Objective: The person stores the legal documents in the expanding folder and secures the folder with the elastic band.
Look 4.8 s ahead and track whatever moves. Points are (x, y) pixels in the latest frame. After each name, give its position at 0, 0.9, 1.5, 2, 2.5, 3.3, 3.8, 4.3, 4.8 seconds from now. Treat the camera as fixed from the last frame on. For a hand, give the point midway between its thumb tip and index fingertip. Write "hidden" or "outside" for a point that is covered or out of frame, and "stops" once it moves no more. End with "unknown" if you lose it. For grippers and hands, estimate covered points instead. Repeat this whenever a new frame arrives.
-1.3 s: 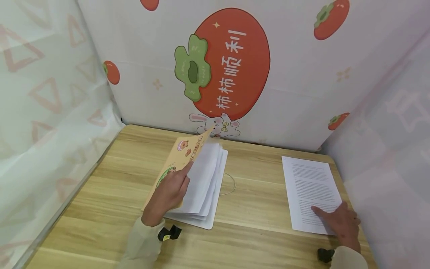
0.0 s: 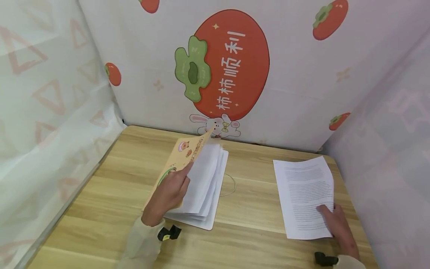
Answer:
white printed documents: hidden (292, 194) (287, 189) (281, 187) (273, 179) (254, 177) (246, 178) (234, 178) (228, 178)

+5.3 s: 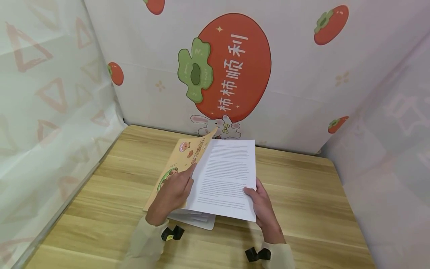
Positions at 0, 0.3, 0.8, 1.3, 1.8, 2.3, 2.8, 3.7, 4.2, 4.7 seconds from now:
white printed documents: (224, 178) (225, 176) (223, 177) (218, 177) (213, 175) (209, 175) stops
right hand: (248, 181) (249, 179) (244, 180) (237, 179) (231, 175) (228, 173) (227, 172) (221, 169) stops

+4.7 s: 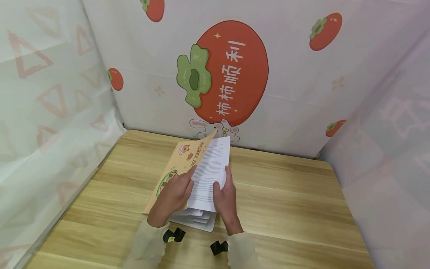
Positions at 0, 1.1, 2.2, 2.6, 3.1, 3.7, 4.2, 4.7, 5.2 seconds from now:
white printed documents: (206, 176) (204, 177) (201, 176) (201, 176) (200, 177) (200, 177) (202, 180) (207, 187) (207, 187)
left hand: (192, 173) (194, 173) (194, 174) (194, 173) (195, 174) (195, 174) (197, 175) (200, 179) (204, 183)
right hand: (222, 173) (219, 173) (203, 177) (203, 177) (200, 177) (200, 179) (205, 179) (216, 182) (230, 191)

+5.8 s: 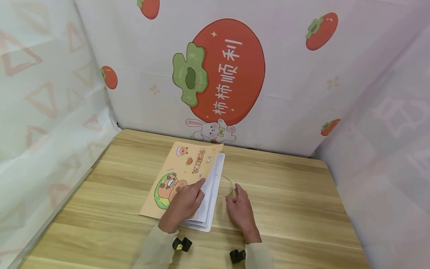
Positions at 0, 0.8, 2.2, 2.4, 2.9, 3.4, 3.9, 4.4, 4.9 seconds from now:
left hand: (203, 186) (207, 192) (205, 204) (205, 206) (209, 204) (207, 203) (194, 191) (187, 185) (184, 183)

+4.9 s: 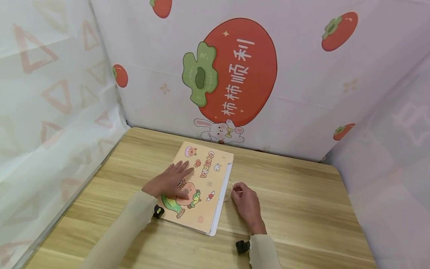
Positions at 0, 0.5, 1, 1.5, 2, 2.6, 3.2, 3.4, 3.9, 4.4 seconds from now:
right hand: (233, 192) (231, 189) (224, 185) (220, 185) (218, 184) (215, 184) (212, 184) stops

